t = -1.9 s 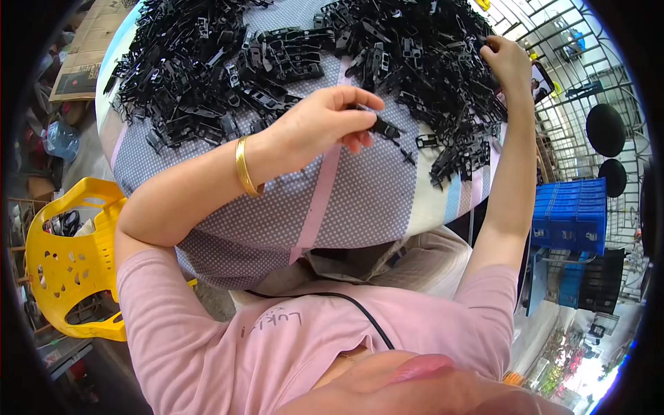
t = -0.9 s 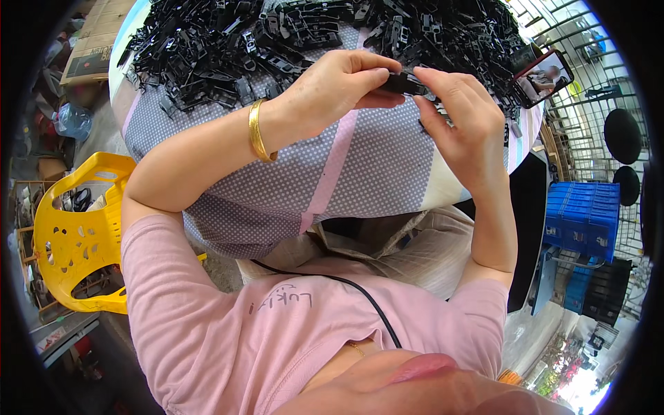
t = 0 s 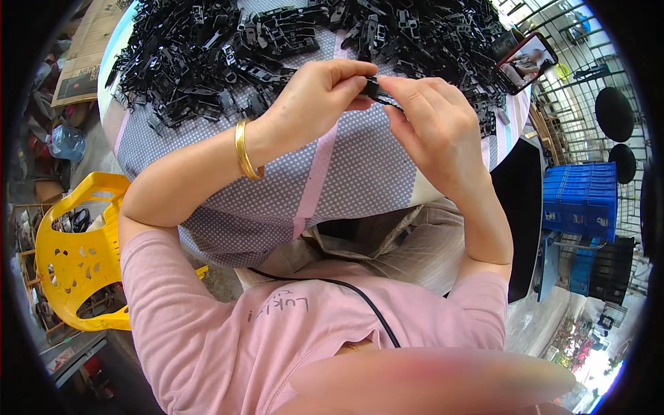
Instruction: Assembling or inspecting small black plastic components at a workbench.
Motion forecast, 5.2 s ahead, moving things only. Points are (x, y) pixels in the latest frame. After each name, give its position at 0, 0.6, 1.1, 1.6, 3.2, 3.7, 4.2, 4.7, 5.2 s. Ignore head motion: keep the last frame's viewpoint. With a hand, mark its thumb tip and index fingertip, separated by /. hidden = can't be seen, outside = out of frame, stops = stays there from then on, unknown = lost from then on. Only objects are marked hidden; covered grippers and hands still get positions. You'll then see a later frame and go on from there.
black plastic clip body: (378, 90) (386, 91) (407, 218) hidden hidden hidden hidden hidden hidden
black plastic clip body: hidden hidden hidden (356, 33) (380, 80) (385, 83) (374, 80) (378, 89) (408, 189)
small black plastic frame: hidden hidden hidden hidden (435, 72) (412, 88) (396, 91) hidden hidden
left hand: (362, 82)/(375, 73) (379, 97)/(389, 68) (259, 35)/(276, 22) (339, 40)/(347, 30) (364, 70)/(378, 71) (367, 75)/(386, 69) (371, 84)/(373, 70) (379, 90)/(386, 70) (357, 52)/(365, 24)
right hand: (396, 106)/(386, 79) (402, 109)/(394, 85) (422, 215)/(413, 202) (425, 109)/(410, 86) (438, 81)/(430, 64) (403, 89)/(406, 73) (385, 97)/(396, 72) (397, 105)/(392, 84) (433, 193)/(425, 171)

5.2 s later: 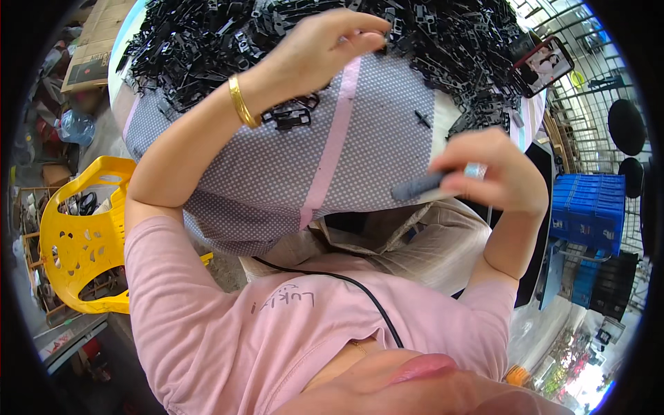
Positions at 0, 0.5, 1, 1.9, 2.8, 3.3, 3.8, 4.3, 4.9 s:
black plastic clip body: hidden (352, 32) (381, 85) (390, 60) (398, 75) (395, 85) (387, 65) (392, 75) (393, 74)
small black plastic frame: hidden hidden (442, 74) (412, 64) hidden hidden hidden hidden hidden
small black plastic frame: hidden hidden hidden hidden hidden hidden (432, 69) (419, 87) (418, 92)
left hand: (374, 45)/(383, 18) (346, 40)/(349, 25) (387, 75)/(386, 70) (368, 46)/(384, 44) (391, 70)/(396, 57) (388, 81)/(395, 72) (372, 54)/(385, 48) (381, 72)/(395, 59) (380, 75)/(388, 54)
right hand: (445, 191)/(437, 169) (454, 78)/(452, 66) (429, 68)/(428, 58) (424, 62)/(419, 65) (446, 28)/(444, 22) outside (438, 73)/(428, 59) (406, 85)/(412, 78) (404, 82)/(410, 74)

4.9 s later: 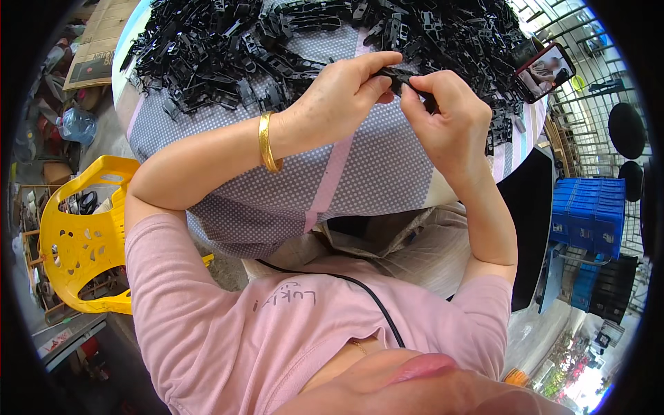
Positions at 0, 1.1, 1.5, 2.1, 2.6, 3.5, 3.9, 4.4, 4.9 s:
black plastic clip body: (398, 79) (418, 96) hidden hidden hidden hidden hidden hidden hidden
black plastic clip body: hidden hidden hidden (359, 45) (381, 82) (382, 64) (379, 64) (389, 81) (394, 64)
left hand: (385, 80)/(394, 59) (410, 76)/(422, 63) (330, 37)/(317, 7) (356, 50)/(355, 35) (382, 85)/(397, 64) (391, 66)/(394, 50) (387, 61)/(387, 53) (394, 77)/(397, 74) (381, 55)/(393, 52)
right hand: (410, 87)/(416, 80) (439, 106)/(427, 84) (430, 221)/(430, 205) (432, 78)/(438, 70) (431, 87)/(434, 75) (407, 72)/(415, 81) outside outside (451, 23)/(452, 24)

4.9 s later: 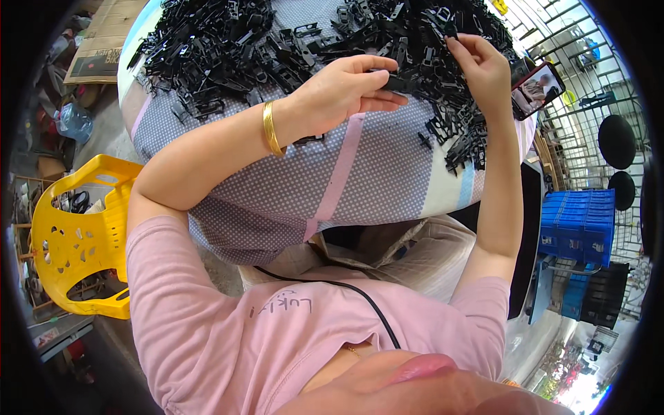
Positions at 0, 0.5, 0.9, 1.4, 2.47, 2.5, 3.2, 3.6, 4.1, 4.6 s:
black plastic clip body: hidden hidden hidden hidden (332, 26) (335, 26) (399, 91) (390, 89) (391, 77) (397, 78)
small black plastic frame: (452, 34) (414, 102) (411, 102) hidden hidden hidden hidden hidden hidden hidden
small black plastic frame: hidden hidden hidden hidden (432, 129) (433, 124) (422, 94) (417, 96) hidden hidden
left hand: (386, 74)/(395, 71) (386, 84)/(404, 77) (389, 93)/(405, 78) (394, 96)/(400, 68) (343, 40)/(334, 30) (349, 40)/(340, 28) (390, 85)/(399, 80) (390, 96)/(397, 75) (390, 77)/(391, 60) (385, 69)/(395, 66)
right hand: (450, 44)/(451, 45) (417, 95)/(417, 94) (414, 97)/(416, 94) (415, 107)/(422, 91) (443, 134)/(448, 126) (443, 132)/(447, 124) (422, 105)/(413, 94) (413, 105)/(412, 94) (464, 74)/(463, 66) (444, 33)/(456, 24)

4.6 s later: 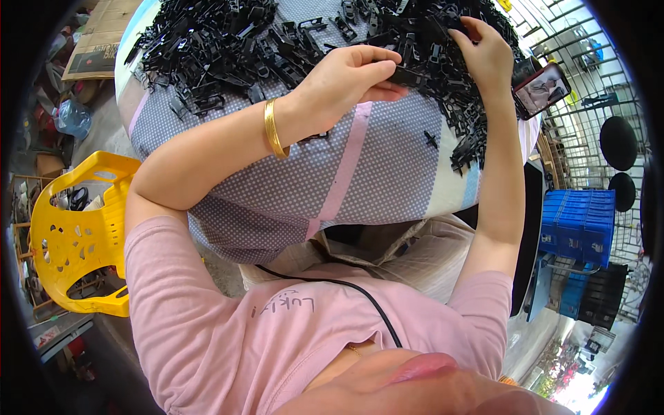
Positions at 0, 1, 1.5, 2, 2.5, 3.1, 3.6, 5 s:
black plastic clip body: (403, 76) (403, 92) (426, 150) hidden hidden hidden hidden hidden
black plastic clip body: hidden hidden hidden hidden (389, 109) (404, 104) (412, 106) (409, 90)
left hand: (391, 66)/(400, 62) (402, 90)/(403, 73) (411, 92)/(414, 70) (381, 56)/(391, 24) (380, 111)/(393, 92) (405, 113)/(413, 99) (405, 89)/(418, 89) (401, 83)/(406, 77)
right hand: (449, 30)/(462, 21) (413, 106)/(417, 83) (447, 164)/(439, 143) (455, 120)/(459, 108) (450, 107)/(452, 91) (428, 124)/(425, 107) (418, 101)/(415, 88) (429, 108)/(427, 98)

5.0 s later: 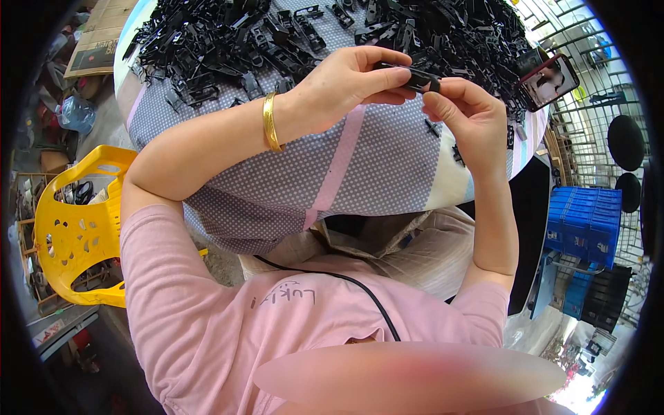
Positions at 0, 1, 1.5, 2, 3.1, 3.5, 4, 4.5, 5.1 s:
black plastic clip body: hidden (366, 27) (399, 59) (400, 104) (406, 101) (405, 99) (408, 108) (413, 85) (401, 82)
small black plastic frame: hidden hidden hidden (470, 67) (426, 116) hidden hidden hidden hidden
left hand: (401, 69)/(408, 64) (362, 35)/(365, 16) (386, 58)/(391, 43) (379, 88)/(401, 80) (410, 110)/(408, 95) (405, 81)/(413, 86) (403, 89)/(407, 91) (394, 70)/(408, 72) (400, 82)/(405, 70)
right hand: (431, 96)/(430, 86) (432, 212)/(424, 196) (441, 63)/(431, 48) (474, 75)/(465, 56) (438, 114)/(429, 106) (427, 119)/(422, 99) (432, 17)/(433, 15) (440, 83)/(431, 76) (425, 86)/(421, 71)

